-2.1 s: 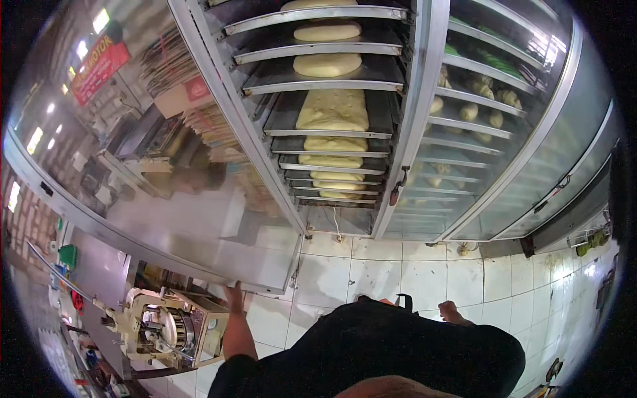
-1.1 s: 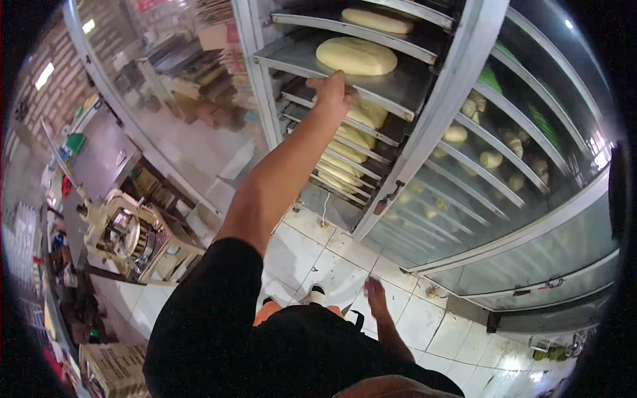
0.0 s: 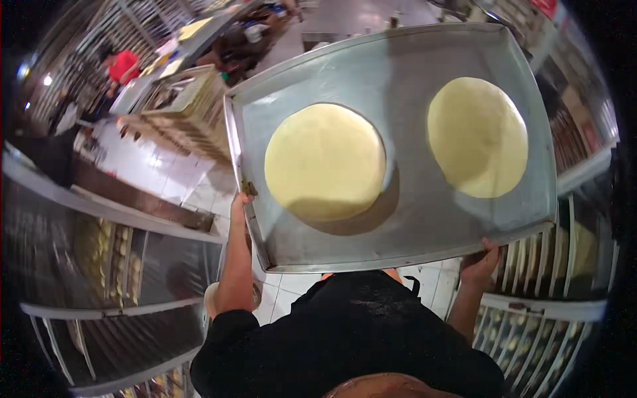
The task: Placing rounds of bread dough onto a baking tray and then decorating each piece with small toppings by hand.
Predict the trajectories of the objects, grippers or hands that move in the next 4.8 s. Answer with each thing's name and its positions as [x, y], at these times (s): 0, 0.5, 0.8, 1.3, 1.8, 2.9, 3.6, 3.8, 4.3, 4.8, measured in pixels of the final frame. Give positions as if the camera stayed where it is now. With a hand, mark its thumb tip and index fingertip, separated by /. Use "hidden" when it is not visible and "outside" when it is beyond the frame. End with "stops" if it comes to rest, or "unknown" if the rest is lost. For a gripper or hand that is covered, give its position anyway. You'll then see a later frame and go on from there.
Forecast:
metal baking tray with two dough rounds: [398, 154] [267, 121] [246, 108] [235, 78] [247, 51] [220, 49] [220, 49] [218, 43] stops
small pink sausage slice: hidden hidden hidden hidden hidden hidden hidden hidden [240, 14] [226, 14]
left hand: [245, 194]/[248, 194] [184, 204]/[190, 194] [175, 203]/[177, 199] [176, 143]/[177, 145] [191, 82]/[190, 85] [186, 64]/[185, 66] [187, 66]/[184, 70] [191, 55]/[186, 58] [231, 61]/[231, 63] [229, 30]/[229, 32]
right hand: [484, 242]/[490, 228] [370, 110]/[367, 113] [321, 77]/[321, 81] [283, 44]/[286, 48] [284, 19]/[288, 24] [245, 24]/[246, 28] [246, 13]/[250, 14] [239, 9]/[240, 9] [240, 14]/[240, 14] [226, 13]/[225, 15]

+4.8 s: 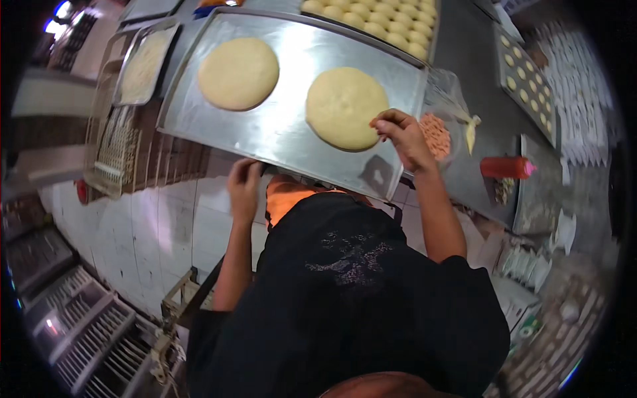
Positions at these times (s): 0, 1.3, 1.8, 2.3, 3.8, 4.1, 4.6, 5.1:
small pink sausage slice: [374, 124] [244, 104] hidden hidden [229, 98] stops
small pink sausage slice: hidden [202, 109] [199, 106] [220, 94] stops
left hand: [256, 165]/[255, 162] [211, 114]/[214, 114] [211, 110]/[216, 110] [198, 107]/[202, 100] [264, 117]/[269, 110] [278, 123]/[281, 116] [284, 123]/[286, 117] [313, 121]/[317, 114]
right hand: [382, 123]/[378, 121] [243, 102]/[250, 103] [209, 110]/[218, 108] [232, 94]/[241, 95] [427, 148]/[426, 124] [423, 143]/[426, 120] [424, 141]/[428, 118] [429, 138]/[432, 120]

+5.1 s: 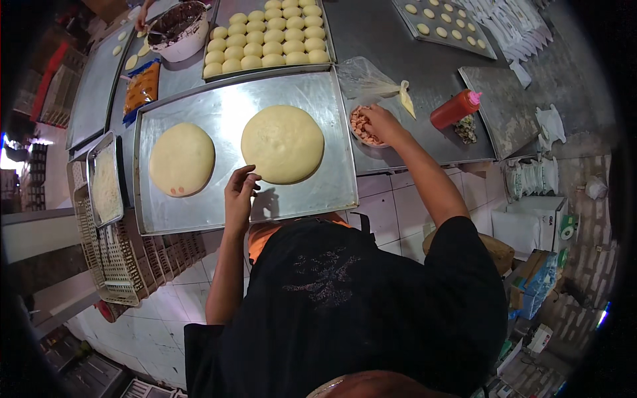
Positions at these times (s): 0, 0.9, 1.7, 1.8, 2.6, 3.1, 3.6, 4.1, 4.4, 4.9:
handful of sausage slices: [361, 120] [287, 152] [170, 213] [164, 221] [145, 218] stops
left hand: [252, 175]/[254, 167] [273, 133]/[295, 125] [161, 199]/[174, 189] [157, 206]/[170, 197] [136, 206]/[148, 195] stops
right hand: [367, 126]/[362, 109] [288, 157]/[276, 141] [169, 209]/[167, 200] [163, 217]/[163, 209] [175, 184]/[183, 179] [143, 216]/[138, 210] [171, 177]/[179, 174] [178, 181]/[181, 176] [178, 185]/[179, 181] [169, 190]/[171, 185]

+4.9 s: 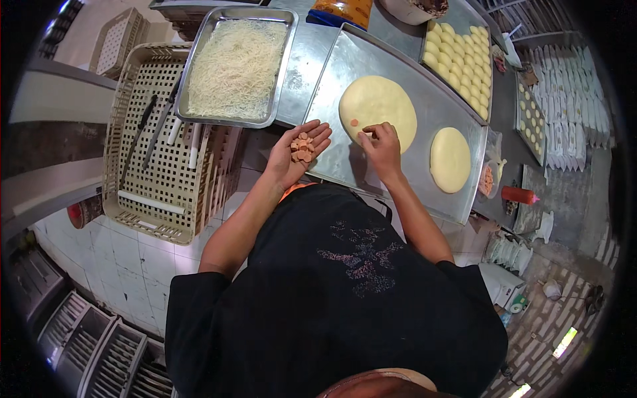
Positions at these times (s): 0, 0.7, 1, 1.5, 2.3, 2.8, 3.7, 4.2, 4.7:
small pink sausage slice: hidden hidden hidden hidden hidden hidden hidden [338, 96] [357, 83]
left hand: [299, 126]/[319, 122] [299, 127]/[318, 122] [295, 125]/[314, 119] [293, 117]/[312, 109] [293, 118]/[312, 111] [290, 119]/[308, 111] [296, 118]/[315, 111] [295, 118]/[314, 111] [290, 122]/[309, 114]
right hand: [359, 137]/[362, 133] [355, 109]/[356, 110] [351, 107]/[354, 110] [307, 154]/[315, 145] [309, 157]/[303, 148] [355, 92]/[363, 93] [316, 145]/[310, 136] [340, 105]/[339, 96] [360, 82]/[361, 79]

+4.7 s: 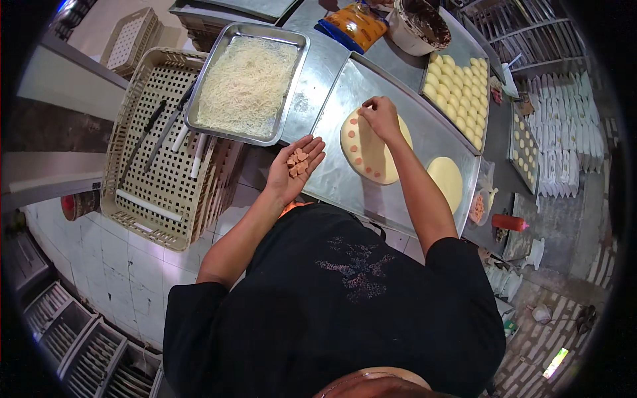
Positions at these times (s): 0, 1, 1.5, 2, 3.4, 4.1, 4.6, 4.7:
right hand: [362, 110]/[364, 106] [371, 104]/[374, 104] [318, 155]/[316, 147] [385, 106]/[387, 108] [392, 111]/[394, 114] [320, 158]/[318, 147] [402, 108]/[400, 110] [402, 110]/[402, 112]

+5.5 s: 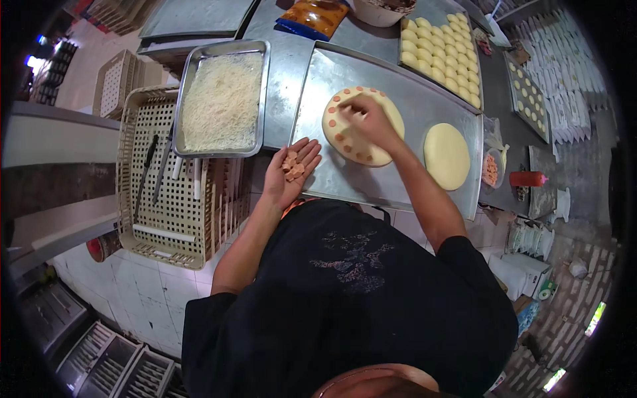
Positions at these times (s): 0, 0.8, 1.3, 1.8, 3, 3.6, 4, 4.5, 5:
handful of sausage slices: [292, 166] [287, 173] [294, 174] [300, 174] [304, 173] [315, 184] hidden hidden hidden
small pink sausage slice: hidden hidden hidden hidden hidden [335, 164] [373, 166] [393, 141] [405, 146]
left hand: [285, 146]/[306, 141] [275, 146]/[303, 142] [285, 146]/[312, 145] [291, 147]/[319, 148] [294, 146]/[320, 146] [315, 157]/[331, 159] [340, 169]/[345, 172] [337, 174]/[340, 177] [357, 167]/[360, 170]
right hand: [345, 112]/[343, 109] [380, 155]/[384, 153] [382, 161]/[386, 160] [312, 185]/[307, 175] [321, 176]/[321, 167] [340, 169]/[340, 161] [375, 165]/[372, 161] [395, 140]/[394, 139] [376, 173]/[372, 168]

